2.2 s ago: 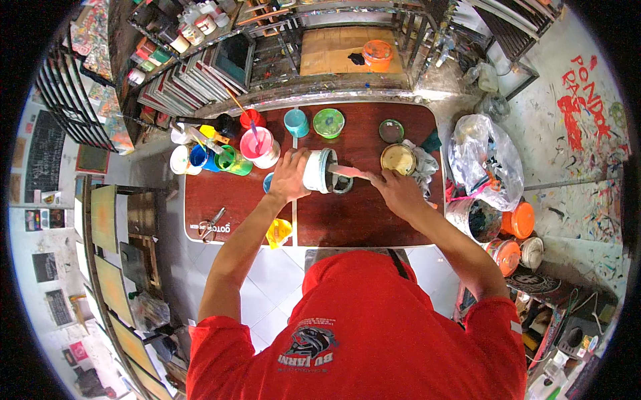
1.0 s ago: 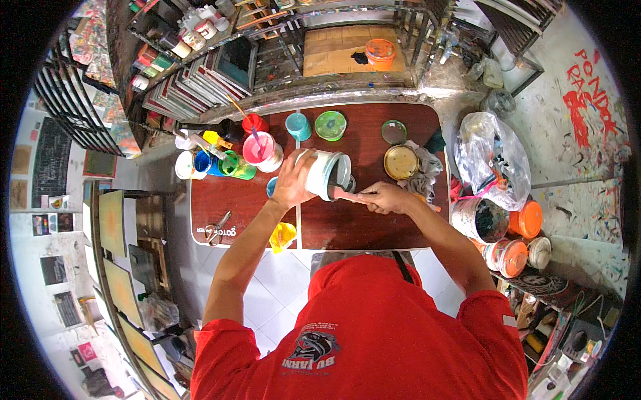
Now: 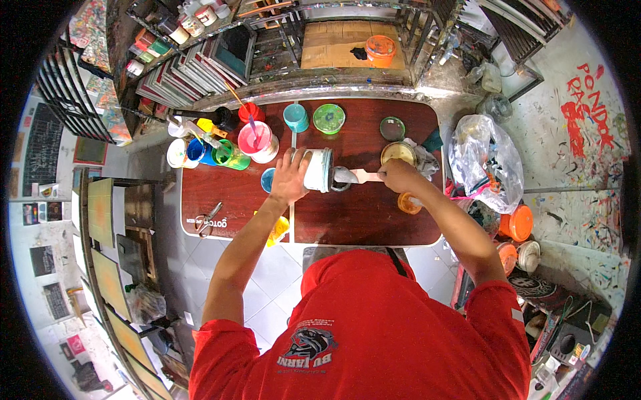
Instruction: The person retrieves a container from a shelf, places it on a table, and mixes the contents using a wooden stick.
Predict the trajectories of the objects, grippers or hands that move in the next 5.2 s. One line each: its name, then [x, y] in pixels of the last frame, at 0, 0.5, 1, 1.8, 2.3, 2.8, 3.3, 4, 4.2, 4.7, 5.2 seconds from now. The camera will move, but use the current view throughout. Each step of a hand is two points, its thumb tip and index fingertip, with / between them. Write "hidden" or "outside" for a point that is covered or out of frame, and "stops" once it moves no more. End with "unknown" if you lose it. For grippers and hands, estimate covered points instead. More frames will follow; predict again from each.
pink-stained wooden mixing stick: [365, 177] [346, 176] [363, 190] [356, 166] [350, 155] [352, 177] [343, 183] [369, 176] [362, 175] [345, 178] [363, 189]
left hand: [305, 184]/[310, 152] [307, 186]/[317, 156] [308, 183]/[319, 156] [308, 184]/[309, 150] [304, 184]/[301, 146] [314, 183]/[305, 148] [311, 181]/[297, 149] [306, 188]/[301, 155] [307, 188]/[307, 156] [307, 185]/[314, 157] [307, 187]/[319, 157]
right hand: [380, 176]/[385, 179] [358, 183]/[360, 179] [379, 201]/[374, 189] [384, 179]/[369, 163] [374, 166]/[364, 151] [362, 178]/[357, 179] [354, 183]/[352, 194] [385, 175]/[387, 176] [378, 174]/[381, 177] [357, 185]/[357, 182] [388, 203]/[372, 185]

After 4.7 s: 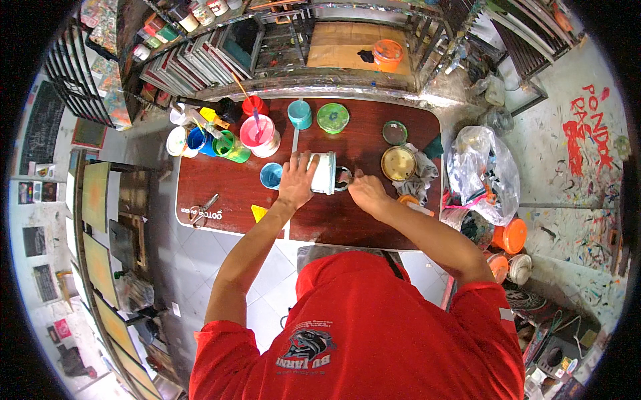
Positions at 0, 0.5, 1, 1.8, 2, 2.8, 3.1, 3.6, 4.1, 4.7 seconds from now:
white paint tub: [322, 172] [323, 174] [322, 173] [323, 172] [322, 172] [316, 158] [322, 161] [325, 160] [326, 162] [316, 166]
pink-stained wooden mixing stick: [347, 178] [364, 191] [367, 192] [373, 198] [373, 197] [341, 149] [335, 129] [357, 152] [355, 182] [364, 175]
left hand: [308, 182]/[318, 154] [308, 184]/[322, 155] [308, 184]/[320, 154] [310, 184]/[323, 154] [310, 185]/[321, 154] [307, 190]/[311, 140] [310, 192]/[317, 139] [316, 181]/[321, 136] [318, 179]/[317, 140] [309, 184]/[309, 148]
right hand: [358, 186]/[358, 183] [387, 207]/[372, 188] [389, 206]/[379, 191] [390, 203]/[396, 207] [392, 204]/[397, 209] [373, 147]/[349, 143] [358, 131]/[343, 121] [376, 154]/[379, 156] [367, 182]/[365, 193] [378, 174]/[379, 178]

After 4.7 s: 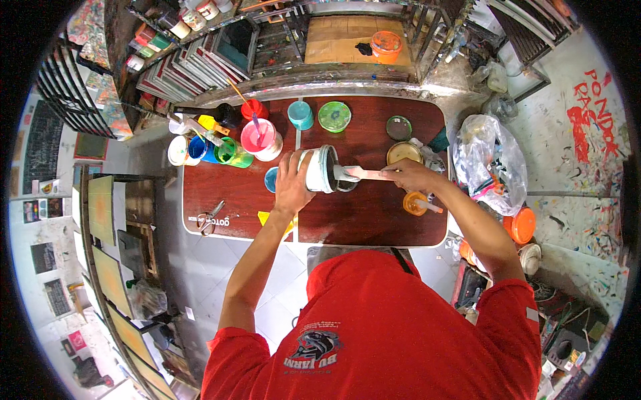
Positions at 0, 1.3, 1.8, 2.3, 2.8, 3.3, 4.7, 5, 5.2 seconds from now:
white paint tub: [319, 169] [326, 173] [330, 175] [329, 175] [322, 175] [323, 175] [310, 192] [299, 200] [302, 199]
pink-stained wooden mixing stick: [369, 175] [352, 173] [367, 186] [373, 190] [374, 189] [377, 194] [348, 183] stops
left hand: [313, 188]/[310, 152] [313, 182]/[323, 155] [315, 183]/[327, 156] [315, 180]/[326, 156] [310, 187]/[317, 157] [310, 188]/[319, 158] [314, 209]/[289, 182] [314, 216]/[278, 194] [320, 214]/[280, 192]
right hand: [382, 174]/[384, 177] [363, 181]/[365, 181] [389, 198]/[372, 181] [398, 201]/[384, 186] [399, 201]/[391, 189] [390, 200]/[393, 199] [366, 201]/[369, 197] stops

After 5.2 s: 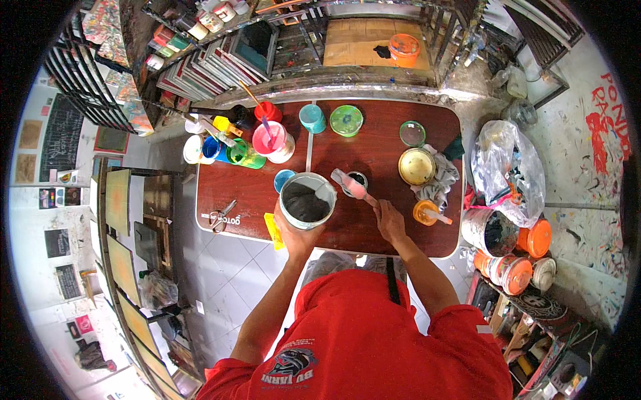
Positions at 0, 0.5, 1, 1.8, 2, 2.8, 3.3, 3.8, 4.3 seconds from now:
white paint tub: [307, 201] [311, 201] [312, 201] [308, 202] [305, 193] [316, 172] [322, 183] [312, 178] [321, 182]
pink-stained wooden mixing stick: [359, 191] [368, 196] [384, 208] [379, 201] [393, 204] [372, 155] [363, 208] [344, 217] [371, 194]
left hand: [325, 217]/[286, 194] [329, 216]/[293, 192] [329, 214]/[295, 191] [325, 211]/[287, 192] [318, 206]/[280, 182] [310, 184]/[299, 154] [316, 192]/[306, 172] [319, 192]/[285, 171] [322, 198]/[305, 170]
right hand: [376, 208]/[380, 203] [386, 213]/[389, 208] [399, 229]/[404, 225] [396, 226]/[397, 225] [416, 236]/[421, 223] [404, 172]/[410, 167] [381, 218]/[372, 216] [357, 218]/[366, 240] [392, 218]/[397, 216]

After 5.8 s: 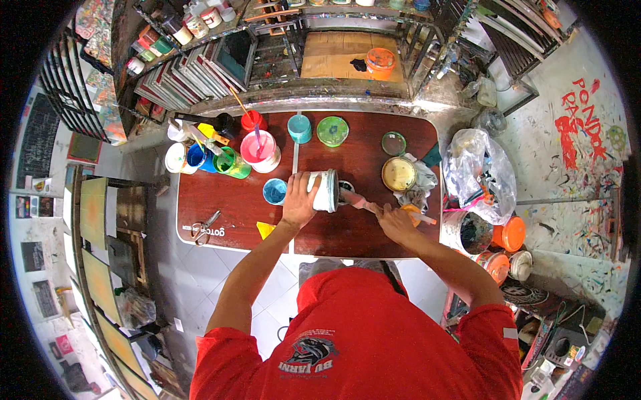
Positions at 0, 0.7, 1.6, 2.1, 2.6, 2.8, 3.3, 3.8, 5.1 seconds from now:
white paint tub: [322, 191] [320, 190] [320, 191] [300, 167] [295, 158] [293, 160] [316, 170] [318, 171] [319, 186]
pink-stained wooden mixing stick: [363, 203] [371, 203] [376, 216] [386, 170] [368, 179] [369, 189] [348, 153] [360, 164] [365, 195]
left hand: [314, 200]/[318, 175] [311, 201]/[312, 175] [313, 203]/[312, 175] [314, 193]/[285, 157] [311, 187]/[276, 146] [304, 186]/[271, 148] [313, 186]/[297, 149] [307, 186]/[304, 150] [309, 198]/[313, 168]
right hand: [384, 216]/[373, 200] [396, 219]/[393, 208] [395, 226]/[396, 228] [412, 194]/[413, 191] [398, 203]/[398, 202] [405, 214]/[407, 212] [386, 170]/[383, 156] [377, 164]/[379, 165] [386, 198]/[389, 202]

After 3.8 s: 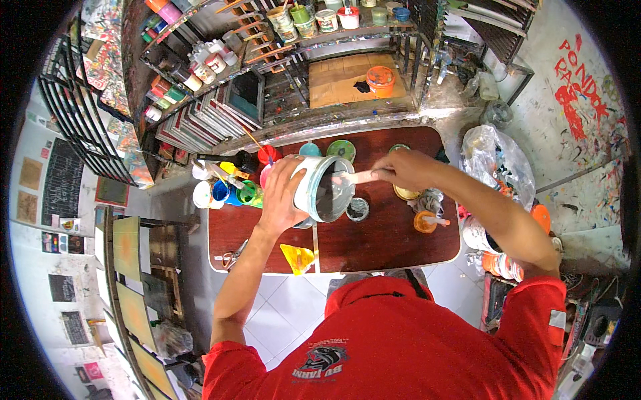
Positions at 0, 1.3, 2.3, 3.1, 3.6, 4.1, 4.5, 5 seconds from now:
white paint tub: [322, 188] [334, 206] [343, 205] [339, 205] [340, 207] [339, 206] [332, 201] [322, 189]
pink-stained wooden mixing stick: [361, 177] [378, 208] [374, 212] [383, 218] [386, 228] [385, 223] [377, 209] [346, 163]
left hand: [316, 203]/[306, 171] [326, 218]/[326, 189] [331, 213]/[339, 189] [330, 216]/[334, 189] [330, 218]/[336, 191] [331, 218]/[334, 188] [328, 220]/[320, 186] [321, 211]/[307, 170]
right hand: [375, 174]/[379, 176] [397, 207]/[402, 211] [392, 223]/[385, 212] [403, 228]/[400, 221] [402, 239]/[404, 238] [402, 230]/[405, 234] [406, 222]/[405, 212] [391, 171]/[371, 154]

